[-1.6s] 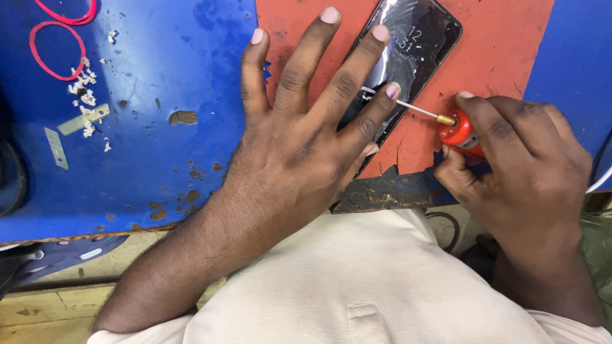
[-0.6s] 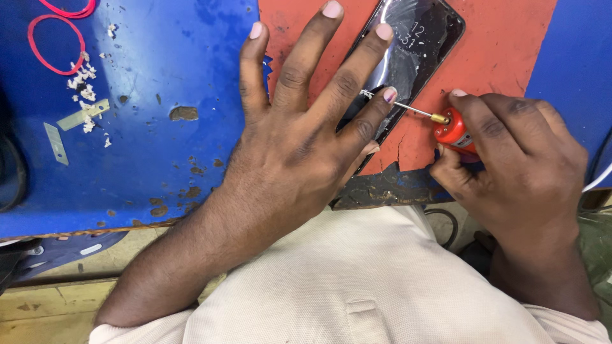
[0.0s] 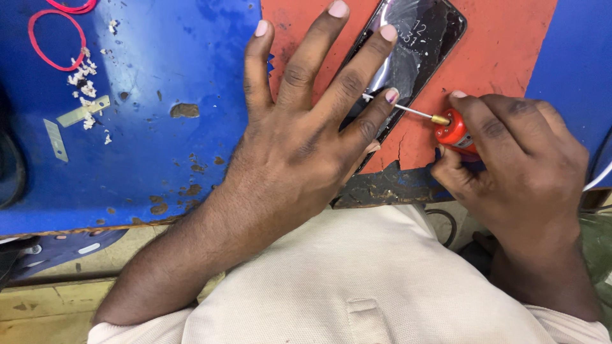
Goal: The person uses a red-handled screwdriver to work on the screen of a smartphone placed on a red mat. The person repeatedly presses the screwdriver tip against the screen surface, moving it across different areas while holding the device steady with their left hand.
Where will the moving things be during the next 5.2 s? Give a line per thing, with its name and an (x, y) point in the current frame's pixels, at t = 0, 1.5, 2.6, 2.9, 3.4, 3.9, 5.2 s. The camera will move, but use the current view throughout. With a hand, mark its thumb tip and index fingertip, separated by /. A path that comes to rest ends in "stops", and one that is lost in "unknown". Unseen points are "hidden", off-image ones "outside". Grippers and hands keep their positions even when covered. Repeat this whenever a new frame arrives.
left hand: (372, 150)/(388, 102) (365, 141)/(388, 110) (365, 143)/(387, 117) (363, 142)/(388, 105) (368, 142)/(382, 95) (367, 146)/(383, 105) (366, 139)/(381, 104)

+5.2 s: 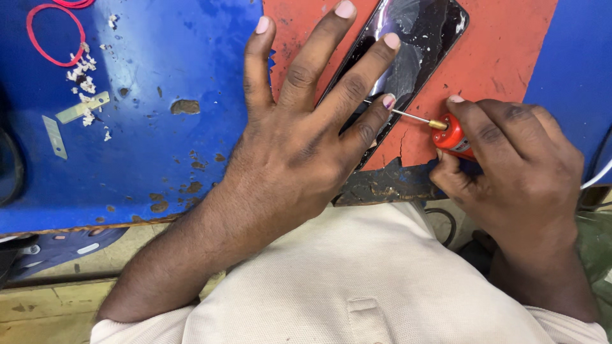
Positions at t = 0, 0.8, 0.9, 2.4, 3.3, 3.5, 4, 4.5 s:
right hand: (441, 149)/(455, 102) (444, 151)/(460, 101) (444, 150)/(458, 101) (428, 140)/(455, 96) (426, 143)/(458, 95) (430, 144)/(458, 95) (431, 141)/(458, 95) (426, 138)/(457, 95)

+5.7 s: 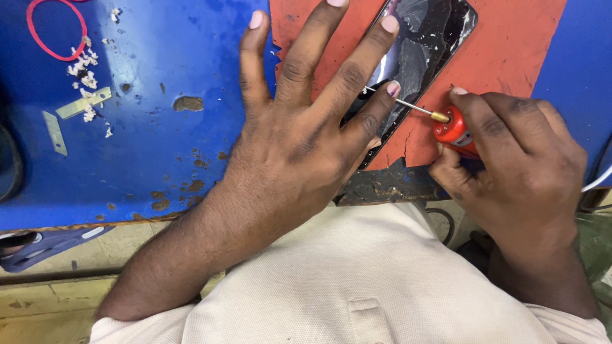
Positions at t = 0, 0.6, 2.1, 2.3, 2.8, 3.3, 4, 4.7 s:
right hand: (434, 142)/(459, 93) (441, 143)/(462, 92) (446, 147)/(461, 98) (446, 147)/(461, 98) (449, 149)/(463, 98) (444, 147)/(459, 99) (425, 142)/(454, 96) (428, 141)/(454, 97)

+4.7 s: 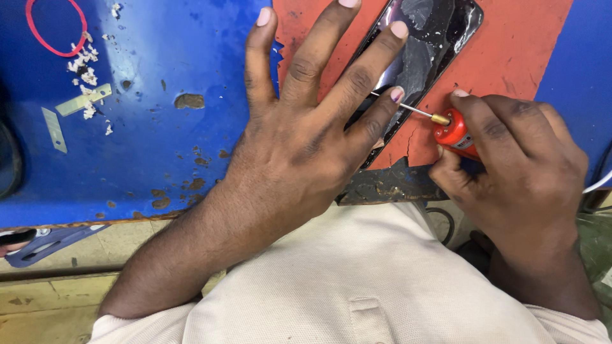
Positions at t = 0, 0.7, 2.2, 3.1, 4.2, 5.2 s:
red-handled screwdriver: (452, 129) (453, 133) (450, 138) (450, 136) (496, 131) (500, 132)
left hand: (376, 131)/(389, 103) (378, 132)/(391, 107) (379, 138)/(387, 112) (378, 136)/(387, 111) (320, 118)/(297, 20) (363, 155)/(365, 48)
right hand: (432, 140)/(459, 96) (443, 147)/(460, 102) (443, 147)/(456, 103) (441, 148)/(455, 101) (483, 152)/(516, 121) (486, 154)/(516, 121)

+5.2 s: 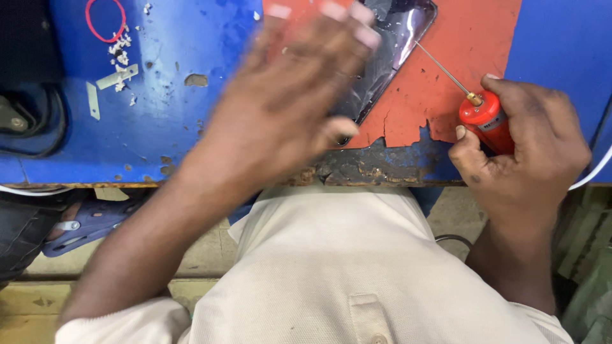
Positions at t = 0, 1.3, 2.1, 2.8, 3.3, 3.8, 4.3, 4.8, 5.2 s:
red-handled screwdriver: (481, 111) (430, 100) (432, 104) stops
left hand: (353, 125)/(352, 29) (364, 142)/(366, 76) (360, 144)/(366, 81) (364, 143)/(369, 77) (363, 144)/(371, 83) (360, 147)/(374, 88) (362, 148)/(375, 88) (362, 146)/(370, 80) (363, 146)/(371, 86)
right hand: (471, 134)/(494, 98) (424, 117)/(433, 77) (426, 116)/(437, 78) (434, 120)/(440, 79) (437, 119)/(441, 81) (439, 118)/(441, 83) (437, 118)/(440, 84) stops

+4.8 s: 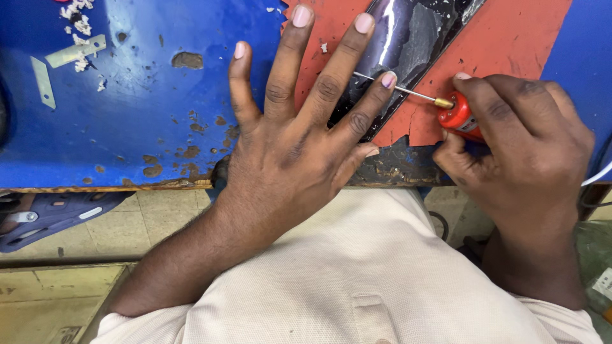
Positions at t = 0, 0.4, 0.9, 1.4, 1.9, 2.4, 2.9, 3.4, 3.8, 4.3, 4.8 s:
red-handled screwdriver: (456, 113) (457, 114) (456, 115) (456, 117) (455, 117) (455, 118) (455, 119) (455, 121) (443, 147) (479, 116) (469, 121)
left hand: (375, 153)/(389, 84) (375, 153)/(390, 90) (375, 156)/(387, 96) (371, 157)/(389, 98) (373, 158)/(388, 97) (370, 159)/(389, 99) (371, 158)/(390, 101) (369, 161)/(388, 103) (349, 152)/(349, 144) (263, 117)/(214, 37) (319, 137)/(279, 29)
right hand: (451, 127)/(466, 86) (452, 125)/(466, 87) (455, 126)/(465, 89) (457, 126)/(465, 92) (454, 125)/(462, 91) (458, 123)/(462, 92) (457, 124)/(463, 92) (457, 124)/(463, 94) (445, 149)/(445, 114) (478, 141)/(499, 107) (467, 148)/(485, 108)

